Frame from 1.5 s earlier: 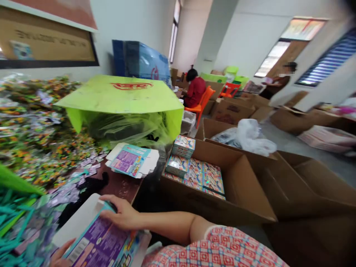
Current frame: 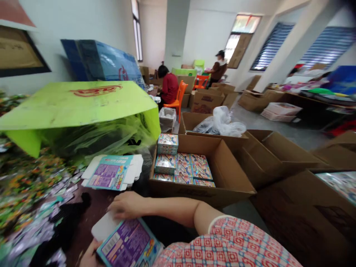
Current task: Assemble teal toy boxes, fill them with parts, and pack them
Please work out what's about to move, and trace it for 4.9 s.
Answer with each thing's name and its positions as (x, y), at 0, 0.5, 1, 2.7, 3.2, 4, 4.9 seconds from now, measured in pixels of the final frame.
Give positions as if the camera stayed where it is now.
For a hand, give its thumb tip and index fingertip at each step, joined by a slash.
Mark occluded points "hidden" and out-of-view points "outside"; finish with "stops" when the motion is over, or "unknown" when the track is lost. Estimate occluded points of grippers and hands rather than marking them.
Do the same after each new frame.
teal toy box: (127, 243) outside (130, 262) (145, 219) (141, 243) outside outside
right hand: (114, 220)/(107, 211) (100, 249)/(96, 256) (107, 251)/(104, 251) (126, 214)/(128, 214) (122, 239)/(124, 231) outside outside

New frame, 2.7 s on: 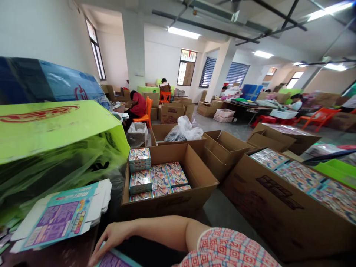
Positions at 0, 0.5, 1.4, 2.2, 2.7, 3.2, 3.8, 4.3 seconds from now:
teal toy box: (117, 260) outside outside hidden hidden hidden hidden hidden
right hand: (88, 266)/(92, 265) outside outside outside outside unknown

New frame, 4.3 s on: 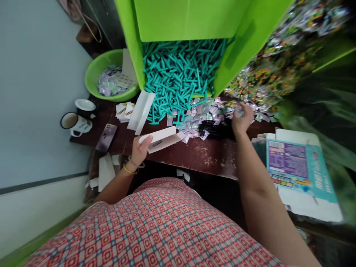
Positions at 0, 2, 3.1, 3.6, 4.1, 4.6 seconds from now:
teal toy box: (161, 139) (164, 154) (165, 145) stops
stack of white instruction leaflets: (125, 111) (125, 111) hidden (102, 116) (222, 157) (224, 161)
left hand: (153, 135)/(150, 143) (154, 164)/(160, 161) unknown
right hand: (234, 110)/(237, 104) (198, 116)/(197, 111) (205, 150)/(204, 147) (201, 152)/(201, 146) (225, 157)/(237, 150) (222, 169)/(219, 164)

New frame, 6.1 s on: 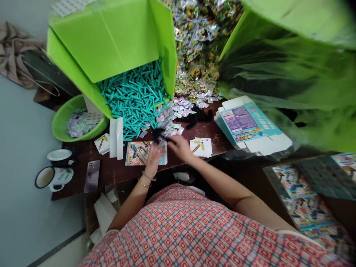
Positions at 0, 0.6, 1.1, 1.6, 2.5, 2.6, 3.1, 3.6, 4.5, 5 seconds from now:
teal toy box: (146, 154) (146, 154) (146, 154) (146, 154) (146, 154) (146, 154) (146, 154) (146, 154) (147, 152) (153, 156)
black plastic grid piece: (159, 135) (150, 158) (155, 150) (137, 140) (145, 143) (145, 148) (134, 151) (145, 149) (192, 135) (199, 134)
clear bag of colourful parts: hidden (194, 94) (185, 101) (149, 146) (154, 145) (150, 150) (136, 152) (148, 141) (183, 154) (183, 154)
teal plastic stick: hidden hidden hidden hidden hidden hidden hidden (141, 142) (186, 157) (186, 157)
teal plastic pen tool: hidden hidden hidden hidden hidden hidden hidden hidden (195, 134) (206, 138)
left hand: (157, 149)/(160, 142) (152, 155)/(153, 159) (159, 147)/(157, 151) (142, 138)/(141, 136) (148, 143)/(152, 143) (151, 146)/(152, 144) (144, 148)/(143, 147) (152, 141)/(152, 139) (163, 165)/(160, 153) (140, 161)/(145, 157)
right hand: (169, 140)/(167, 135) (190, 97)/(191, 94) (182, 102)/(186, 100) (160, 148)/(160, 142) (160, 136)/(164, 137) (155, 136)/(156, 135) (163, 109)/(162, 111) (154, 149)/(150, 145) (190, 138)/(192, 136) (201, 142)/(201, 140)

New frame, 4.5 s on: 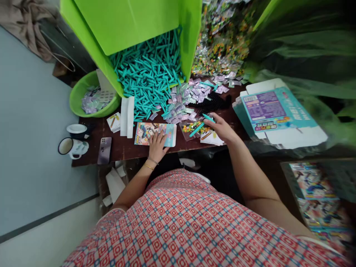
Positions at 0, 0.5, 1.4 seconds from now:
teal toy box: (156, 134) (161, 137) (161, 127)
black plastic grid piece: (205, 119) (213, 117) hidden
teal plastic pen tool: (208, 117) (221, 122) hidden
left hand: (171, 147)/(169, 135) (149, 139)/(153, 136) (143, 126)/(153, 129)
right hand: (202, 120)/(205, 120) (214, 125)/(214, 124) (166, 129)/(160, 128)

